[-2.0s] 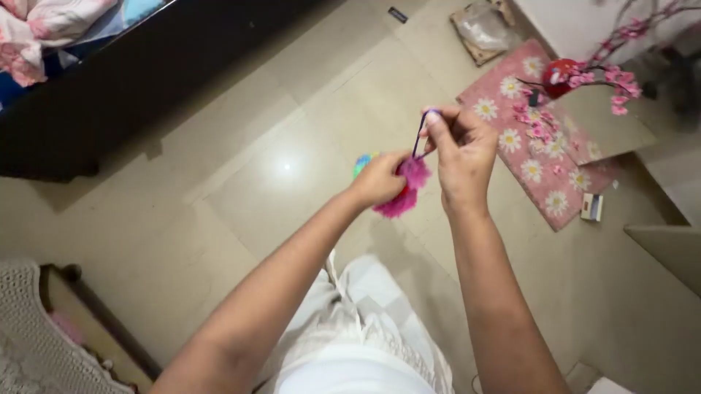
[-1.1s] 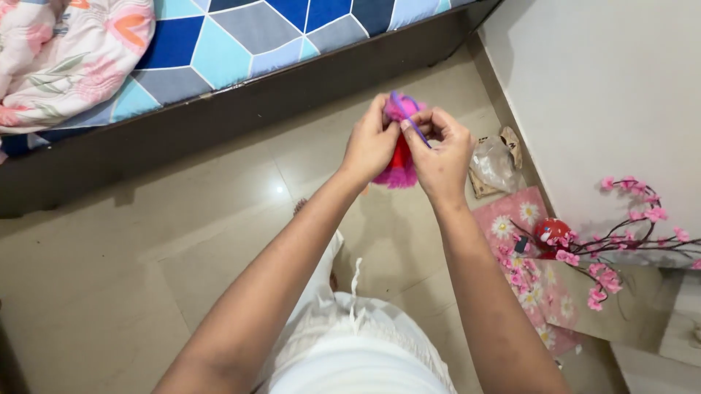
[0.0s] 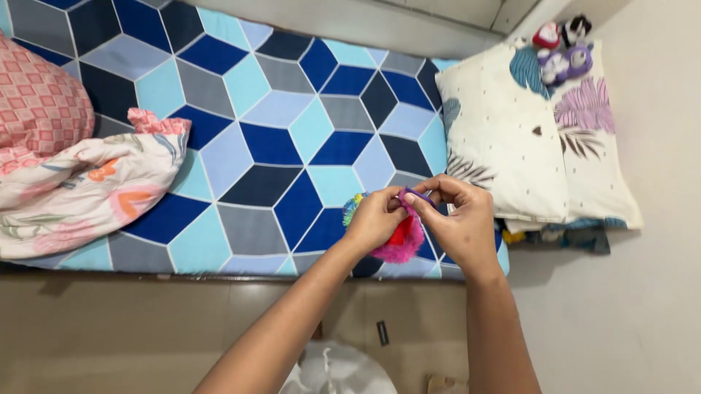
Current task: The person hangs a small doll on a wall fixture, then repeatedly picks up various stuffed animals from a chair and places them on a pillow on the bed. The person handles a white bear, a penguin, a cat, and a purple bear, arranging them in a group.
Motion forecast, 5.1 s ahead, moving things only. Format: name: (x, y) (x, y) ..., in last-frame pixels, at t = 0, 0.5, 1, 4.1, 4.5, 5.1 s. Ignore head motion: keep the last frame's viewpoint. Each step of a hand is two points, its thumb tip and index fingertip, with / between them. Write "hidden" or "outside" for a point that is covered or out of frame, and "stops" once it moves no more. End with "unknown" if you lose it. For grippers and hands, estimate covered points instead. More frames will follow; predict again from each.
pink-haired doll with purple loop: (394, 234) (413, 155) (399, 100) outside outside outside
left hand: (406, 210)/(409, 199) (421, 128)/(431, 113) (412, 63)/(419, 55) outside outside outside
right hand: (410, 198)/(417, 194) (446, 52)/(443, 56) outside unknown

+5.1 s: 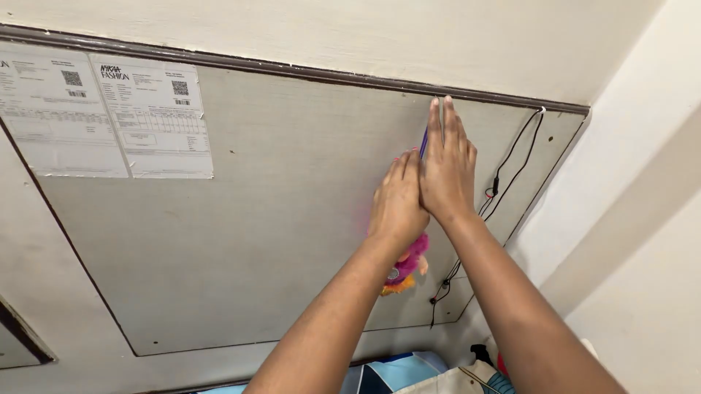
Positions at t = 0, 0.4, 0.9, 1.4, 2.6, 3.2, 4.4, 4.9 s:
left hand: (416, 200)/(413, 151) (378, 339)/(386, 280) outside unknown
right hand: (422, 154)/(440, 105) (381, 339)/(392, 271) outside unknown

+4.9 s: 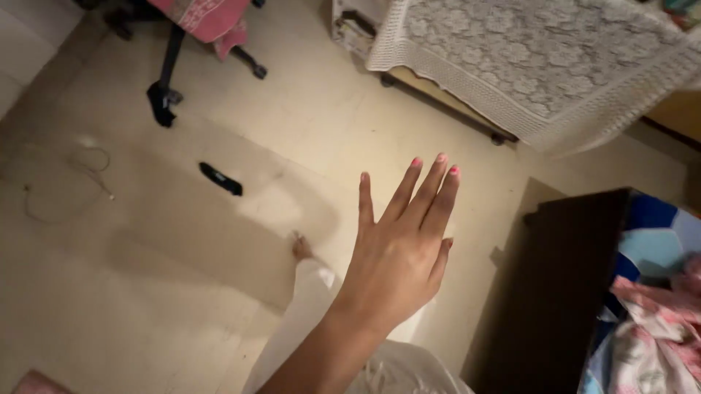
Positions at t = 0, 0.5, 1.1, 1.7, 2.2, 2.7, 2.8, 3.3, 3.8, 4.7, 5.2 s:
left hand: (447, 244)/(452, 173) (265, 63)/outside outside outside outside outside outside outside outside outside outside
right hand: (614, 258)/(686, 203) outside outside outside outside outside outside outside outside outside outside

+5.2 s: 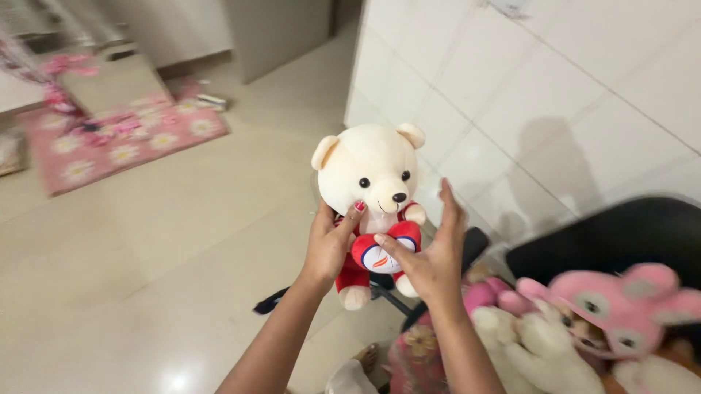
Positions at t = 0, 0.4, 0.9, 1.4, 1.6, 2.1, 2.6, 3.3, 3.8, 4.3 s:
white teddy bear in red outfit: (372, 210) (206, 237) outside outside outside outside outside outside outside outside
left hand: (359, 203)/(352, 184) (126, 250)/(139, 232) outside outside outside outside outside outside outside outside
right hand: (380, 235)/(440, 181) (151, 285)/(179, 201) outside outside outside outside outside outside outside outside

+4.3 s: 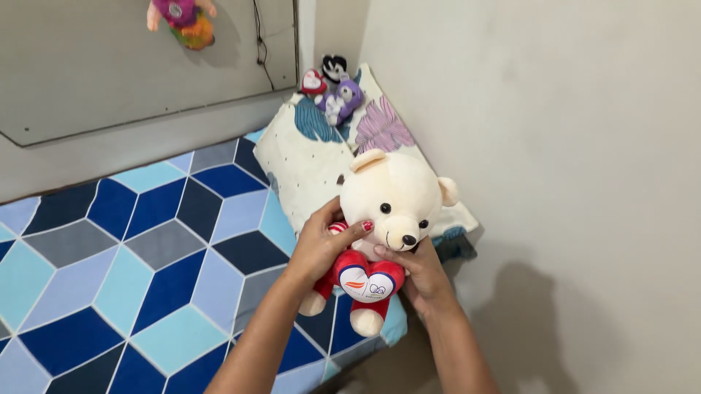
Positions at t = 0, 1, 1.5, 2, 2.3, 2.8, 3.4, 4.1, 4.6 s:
white teddy bear in red outfit: (383, 241) (367, 173) (361, 167) (381, 158) (404, 118) (396, 44) (375, 34) (372, 41) (362, 66)
penguin plush with red heart: (325, 76) (325, 76) (325, 76) (325, 76) (325, 76) (325, 76) (326, 74) (330, 75) (322, 92)
left hand: (369, 222)/(364, 203) (349, 192)/(319, 156) (343, 174)/(324, 144) (351, 150)/(340, 121) (378, 110)/(368, 84) (366, 81)/(351, 59) (358, 84)/(343, 52) (333, 70)/(335, 54) (327, 89)/(318, 79)
right hand: (378, 249)/(383, 216) (358, 181)/(375, 156) (357, 174)/(376, 153) (377, 175)/(379, 174) (402, 140)/(404, 139) (388, 48)/(399, 41) (373, 42)/(394, 34) (364, 46)/(381, 43) (361, 68)/(376, 65)

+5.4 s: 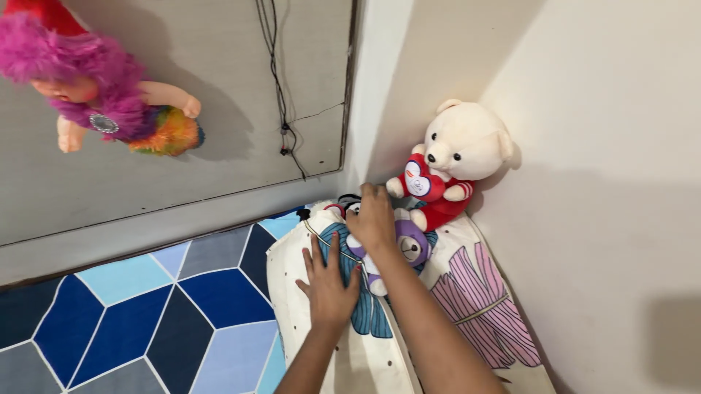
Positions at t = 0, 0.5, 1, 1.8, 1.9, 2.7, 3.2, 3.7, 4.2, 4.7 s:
penguin plush with red heart: (350, 208) (343, 200) (429, 184) (400, 328) (363, 337) (281, 342) (236, 387) outside stops
small purple teddy bear: (401, 247) (401, 247) (398, 305) (252, 373) (276, 386) (228, 358) (192, 376) stops
cream pillow with blue leaf and heart print: (345, 339) (345, 339) (345, 339) (345, 339) (345, 339) (345, 339) (345, 339) (333, 337) (361, 314) (351, 299)
left hand: (358, 270)/(334, 236) (373, 300)/(309, 273) (406, 265)/(389, 224) (276, 354)/(285, 354) (284, 364)/(293, 364) (239, 367)/(219, 373) (202, 367)/(199, 356) (313, 357)/(282, 350) (370, 356)/(313, 318) (422, 382)/(406, 327)
right hand: (352, 211)/(364, 193) (339, 199)/(355, 191) (502, 216)/(537, 184) (459, 349)/(459, 325) (414, 336)/(411, 317) (267, 380)/(291, 334) (344, 355)/(384, 310) (340, 325)/(354, 319) (374, 279)/(384, 272) (331, 234)/(340, 197)

